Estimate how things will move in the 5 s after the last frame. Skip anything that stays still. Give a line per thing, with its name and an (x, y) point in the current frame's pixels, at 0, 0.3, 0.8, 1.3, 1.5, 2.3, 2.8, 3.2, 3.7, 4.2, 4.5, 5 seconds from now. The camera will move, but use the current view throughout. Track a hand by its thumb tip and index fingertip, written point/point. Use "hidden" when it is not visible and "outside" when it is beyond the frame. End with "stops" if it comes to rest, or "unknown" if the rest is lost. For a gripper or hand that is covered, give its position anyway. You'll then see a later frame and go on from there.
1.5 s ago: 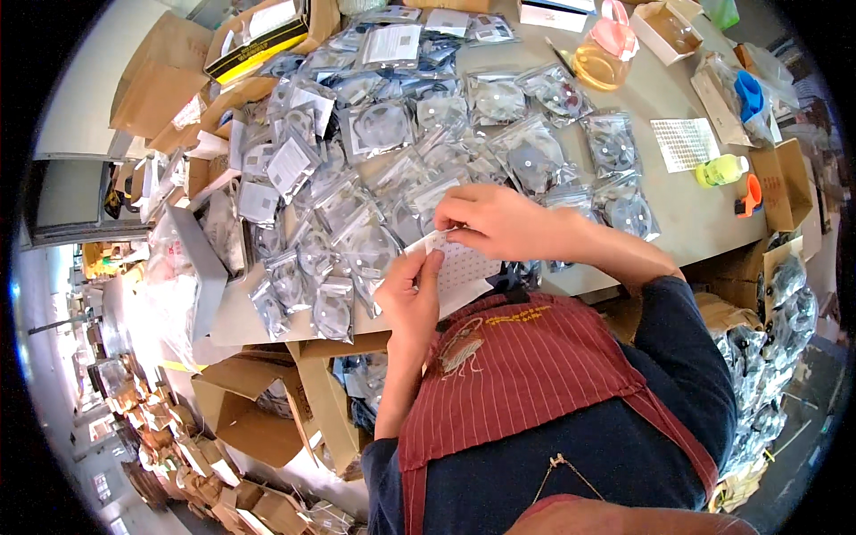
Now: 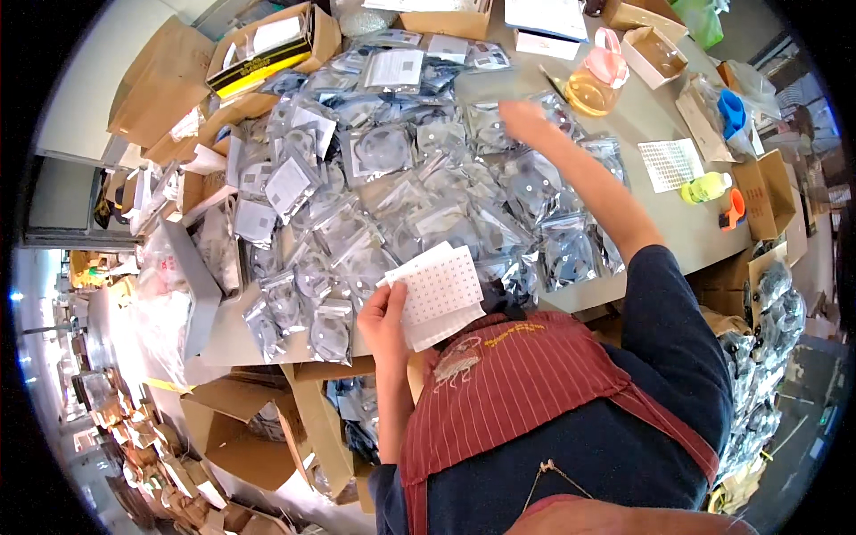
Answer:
white sticker sheets: (436, 294) (452, 292) (460, 308) (441, 298) (454, 293) (454, 291) (448, 290) (465, 287) (464, 292) (445, 288) (448, 283) (402, 299)
large silver bag with disc: (532, 187) (532, 187) (532, 187) (532, 187) (532, 187) (535, 182) (537, 191) (537, 191) (537, 191) (537, 191) (546, 199) (563, 247)
left hand: (401, 285)/(405, 284) (421, 283)/(423, 282) (439, 284)/(436, 284) (406, 289)/(408, 285) (424, 281)/(423, 276) (420, 284)/(422, 277) (414, 285)/(417, 278) (440, 278)/(438, 274) (430, 280)/(430, 276) (410, 282)/(416, 278) (406, 280)/(414, 280) (355, 304)/(369, 306)
right hand: (508, 121)/(507, 116) (469, 213)/(469, 202) (450, 275)/(448, 264) (585, 242)/(587, 241) (582, 250)/(589, 244) (553, 196)/(562, 200) (620, 176)/(625, 176) (506, 259)/(508, 241) (504, 234)/(508, 226) (540, 183)/(559, 162) (521, 180)/(546, 153) (587, 262)/(573, 212)

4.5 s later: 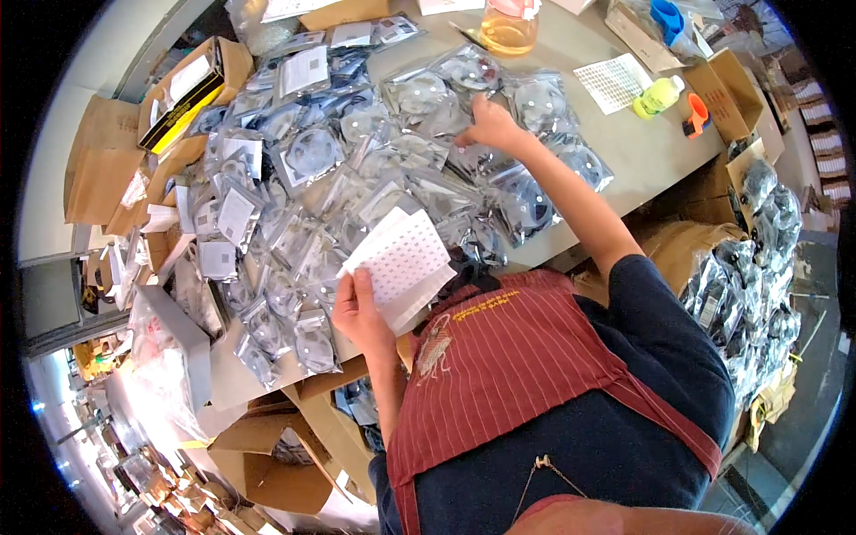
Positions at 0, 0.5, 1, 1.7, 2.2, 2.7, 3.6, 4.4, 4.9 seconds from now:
white sticker sheets: (401, 265) (362, 293) (292, 379) (255, 478) (240, 407) (239, 381) (258, 385) (292, 382) (299, 371)
large silver bag with disc: (479, 150) (511, 194) (508, 173) hidden hidden hidden hidden hidden hidden
silver bag with disc: (582, 165) (582, 165) hidden hidden (567, 170) (538, 105) (480, 85) (503, 109) (502, 128)
silver bag with disc: (540, 104) (540, 104) (540, 104) (540, 104) (540, 104) (534, 87) (477, 82) (499, 107) (499, 126)
silver bag with disc: (468, 71) (468, 71) (468, 71) (468, 71) (468, 71) (468, 71) (458, 76) (482, 108) (488, 125)
silver bag with disc: (416, 95) (416, 95) (416, 95) (416, 95) (416, 95) (416, 95) (416, 95) (438, 112) (446, 126)
left hand: (358, 273)/(367, 271) (317, 311)/(332, 309) (272, 414)/(276, 395) (262, 513)/(256, 503) (234, 437)/(225, 423) (228, 416)/(223, 399) (241, 423)/(240, 397) (267, 413)/(267, 390) (275, 407)/(275, 380)
right hand: (459, 140)/(478, 106) (549, 204)/(521, 157) (546, 165)/(539, 132) (450, 177)/(438, 147) (572, 186)/(600, 153) (546, 114)/(565, 97) (485, 79)/(435, 39) (490, 95)/(462, 87) (483, 111)/(462, 94)

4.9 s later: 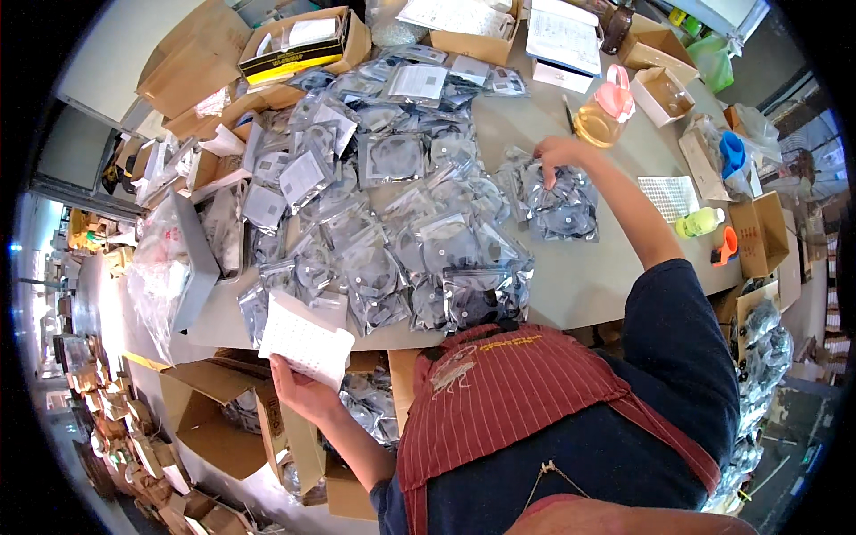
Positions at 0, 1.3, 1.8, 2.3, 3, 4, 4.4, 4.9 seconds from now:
white sticker sheets: (306, 340) (309, 423) (349, 362) (356, 330) (389, 328) (397, 326) (395, 321) (382, 331)
left hand: (269, 362)/(279, 337) (293, 446)/(299, 444) (337, 370)/(335, 363) (355, 353)/(345, 344) (363, 319)/(361, 313) (362, 317)/(363, 321) (372, 316)/(364, 317) (349, 318)/(348, 320)
right hand: (555, 185)/(542, 162) (342, 359)/(322, 355) (373, 348)/(357, 338) (388, 305)/(377, 294) (419, 317)/(417, 296) (422, 301)/(428, 296) (426, 288)/(416, 279) (436, 276)/(432, 271)

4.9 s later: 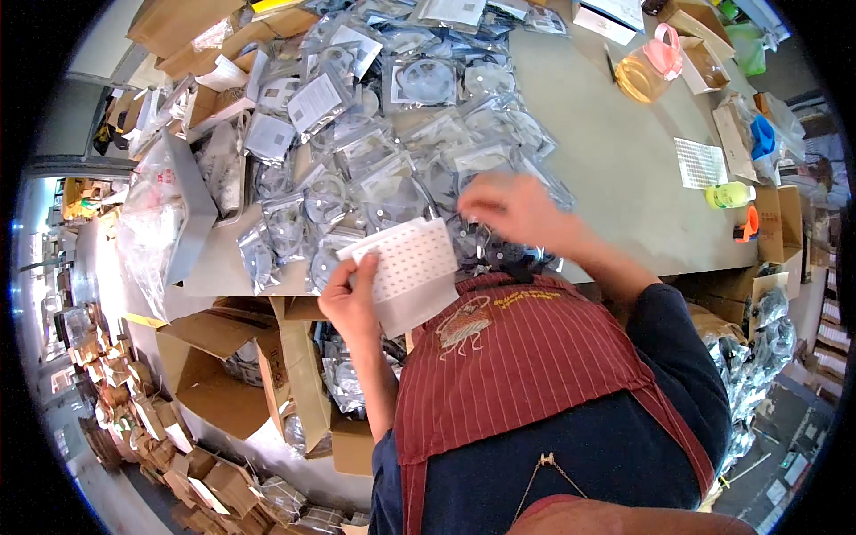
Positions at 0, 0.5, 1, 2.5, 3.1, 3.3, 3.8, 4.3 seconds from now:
white sticker sheets: (408, 272) (387, 276) (384, 270) (392, 264) (389, 260) (392, 257) (383, 252) (385, 249)
silver bag with disc: (484, 163) (484, 163) (486, 177) (582, 151) stops
left hand: (370, 257)/(368, 259) (345, 263)/(346, 262) (341, 263)/(345, 263) (345, 260)/(352, 265) (343, 258)/(349, 266) (346, 256)/(353, 264) (340, 253)/(344, 259) (340, 255)/(345, 263)
right hand: (476, 211)/(471, 204) (503, 181)/(509, 176) (511, 153)/(517, 151) (528, 238)/(525, 225) (535, 240)/(529, 225) (524, 251)/(516, 239) (520, 231)/(517, 210) (526, 244)/(534, 219)

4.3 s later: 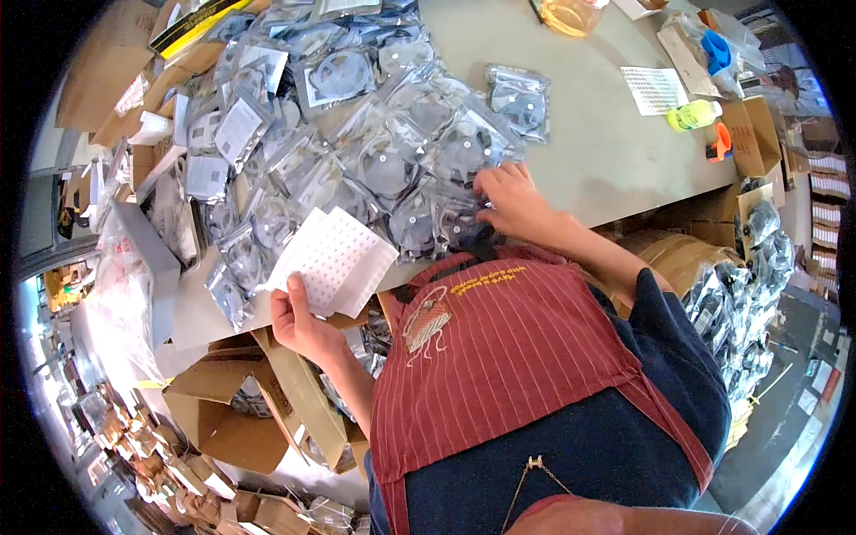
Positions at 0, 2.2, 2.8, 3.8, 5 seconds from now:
white sticker sheets: (333, 261) (316, 379) (373, 321) (355, 315) (350, 271)
silver bag with disc: hidden (478, 197) (478, 197) (516, 184) (559, 195)
silver bag with disc: hidden hidden (449, 177) (449, 177) (486, 160)
left hand: (291, 280)/(298, 286) (295, 416)/(305, 412) (346, 321)/(346, 325) (314, 327)/(326, 327) (307, 290)/(315, 286)
right hand: (482, 213)/(483, 187) (339, 308)/(315, 307) (383, 288)/(366, 285) (535, 172)/(544, 166) (516, 155)/(514, 144)

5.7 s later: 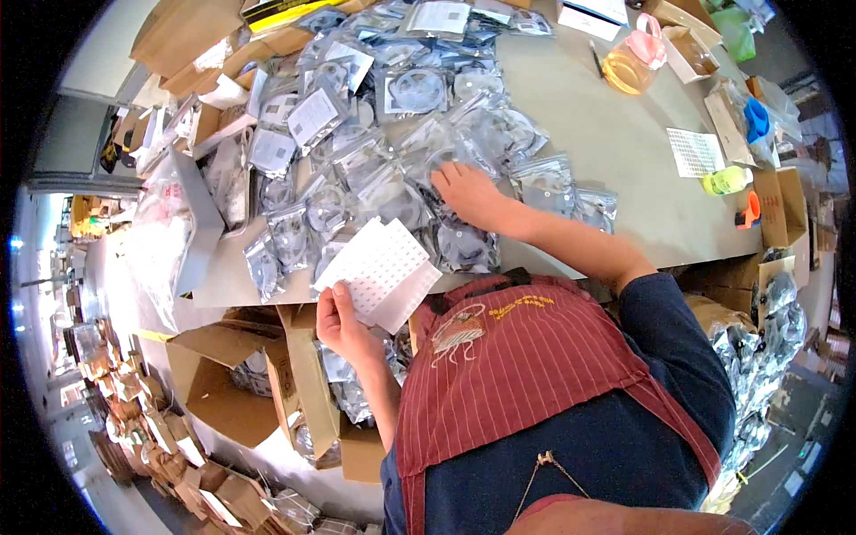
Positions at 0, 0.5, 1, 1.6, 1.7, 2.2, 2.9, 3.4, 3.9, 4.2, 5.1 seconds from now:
white sticker sheets: (381, 273) (376, 267) (405, 271) (444, 266) (444, 267) (437, 270) (382, 279) (380, 272) (420, 267) (424, 260) (431, 256)
large silver bag with disc: (439, 158) (456, 160) (560, 184) (560, 195) stops
left hand: (337, 286)/(347, 284) (336, 286)/(348, 283) (361, 274)/(369, 277) (425, 257)/(421, 255) (429, 258)/(425, 257) (414, 257)/(414, 260) (339, 274)/(349, 273) (340, 274)/(349, 274) (396, 256)/(394, 254) (401, 252)/(399, 251) (396, 252)/(401, 254)
right hand: (452, 191)/(445, 181) (484, 170)/(507, 145) (594, 162)/(590, 159) (461, 247)/(455, 234) (450, 248)/(444, 237) (450, 254)/(440, 249) (493, 224)/(493, 213) (447, 146)/(443, 139) (414, 239)/(412, 224) (426, 240)/(425, 227) (468, 159)/(468, 152)

